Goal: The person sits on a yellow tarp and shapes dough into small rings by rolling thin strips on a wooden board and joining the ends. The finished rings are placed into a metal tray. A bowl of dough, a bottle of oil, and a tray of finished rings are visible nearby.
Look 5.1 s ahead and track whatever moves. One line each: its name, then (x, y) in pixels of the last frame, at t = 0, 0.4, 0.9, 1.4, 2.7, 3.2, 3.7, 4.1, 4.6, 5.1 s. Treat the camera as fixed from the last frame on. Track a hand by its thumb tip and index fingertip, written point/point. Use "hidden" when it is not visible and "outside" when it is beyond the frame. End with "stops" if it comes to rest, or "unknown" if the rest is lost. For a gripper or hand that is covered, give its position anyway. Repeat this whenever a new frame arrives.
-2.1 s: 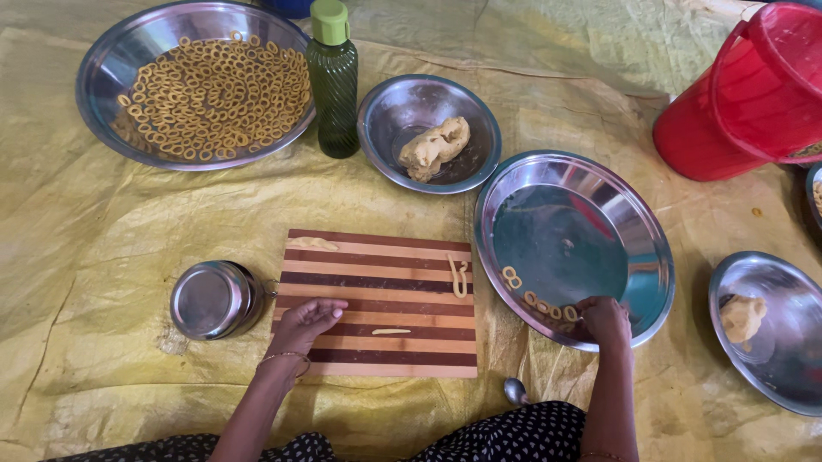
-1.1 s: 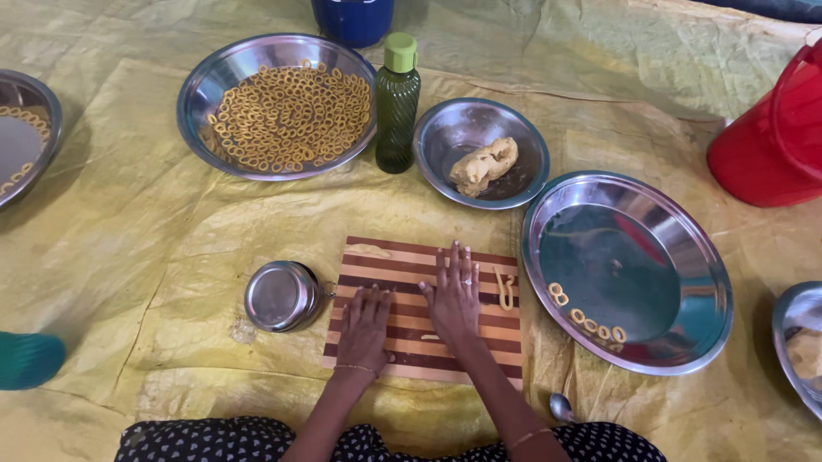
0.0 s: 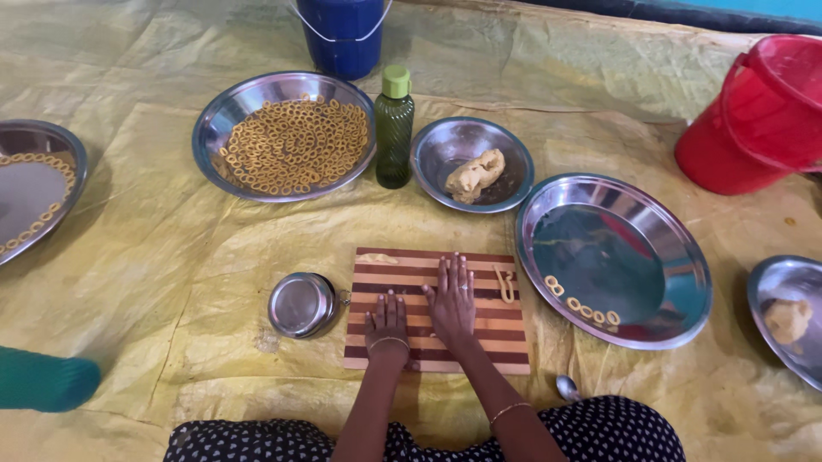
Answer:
right hand: (424, 285)/(445, 258) (424, 305)/(446, 279) (419, 290)/(439, 264) (425, 297)/(445, 272) (421, 287)/(442, 262) (418, 300)/(438, 273) (412, 293)/(435, 266) (413, 296)/(434, 268) (418, 291)/(438, 265) (470, 295)/(498, 274)

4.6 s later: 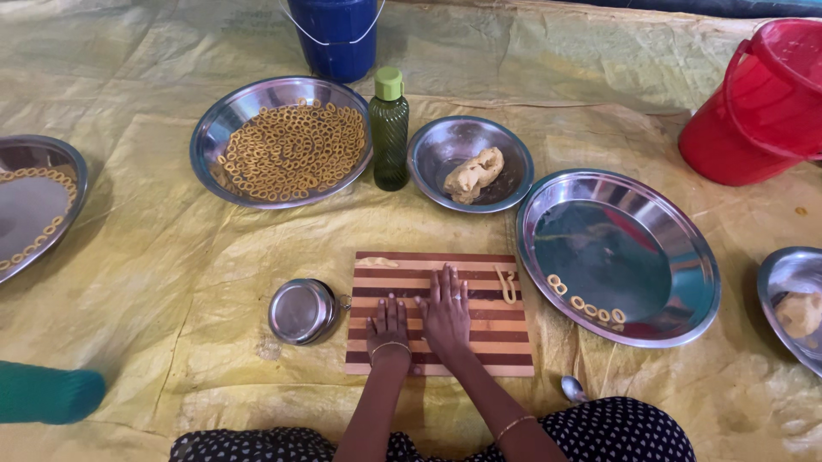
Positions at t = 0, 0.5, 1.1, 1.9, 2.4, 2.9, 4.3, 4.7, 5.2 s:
left hand: (418, 376)/(399, 300) (420, 372)/(399, 304) (424, 358)/(405, 312) (423, 358)/(405, 313) (422, 346)/(403, 302) (421, 360)/(402, 314) (430, 373)/(398, 309) stops
right hand: (418, 296)/(437, 269) (470, 299)/(498, 277) (486, 340)/(510, 315) (485, 339)/(509, 312) (481, 329)/(507, 302) (484, 340)/(508, 312) (421, 299)/(438, 268) (426, 283)/(443, 255) (474, 343)/(480, 324)

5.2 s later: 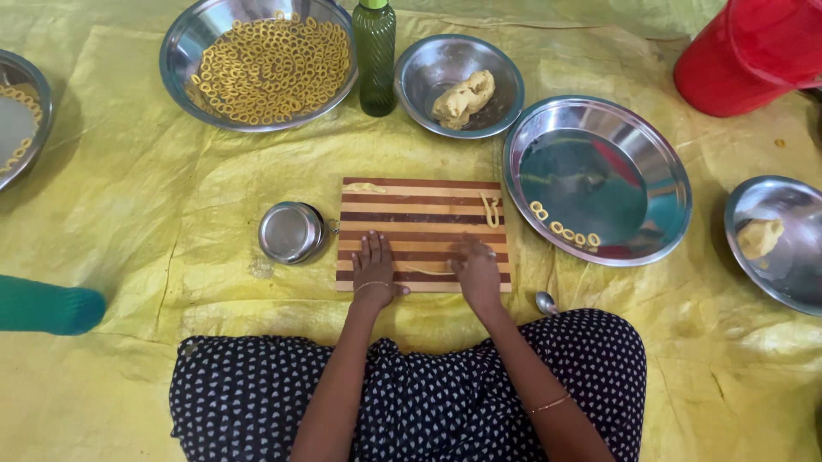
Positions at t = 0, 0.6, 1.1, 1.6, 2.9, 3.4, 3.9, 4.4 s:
thin dough strip shaped into a ring: (433, 272) (429, 274) (439, 258) (441, 251) (436, 260) (438, 261) (433, 265) (412, 250)
left hand: (407, 289)/(380, 235) (417, 256)/(421, 247) (424, 267)/(429, 268) (425, 268)/(426, 265) (429, 266)/(429, 259) (429, 268)/(433, 260) (425, 269)/(426, 265) (412, 252)/(411, 255)
right hand: (449, 262)/(455, 245) (438, 274)/(442, 267) (450, 258)/(446, 249) (449, 258)/(449, 246) (438, 271)/(440, 256) stops

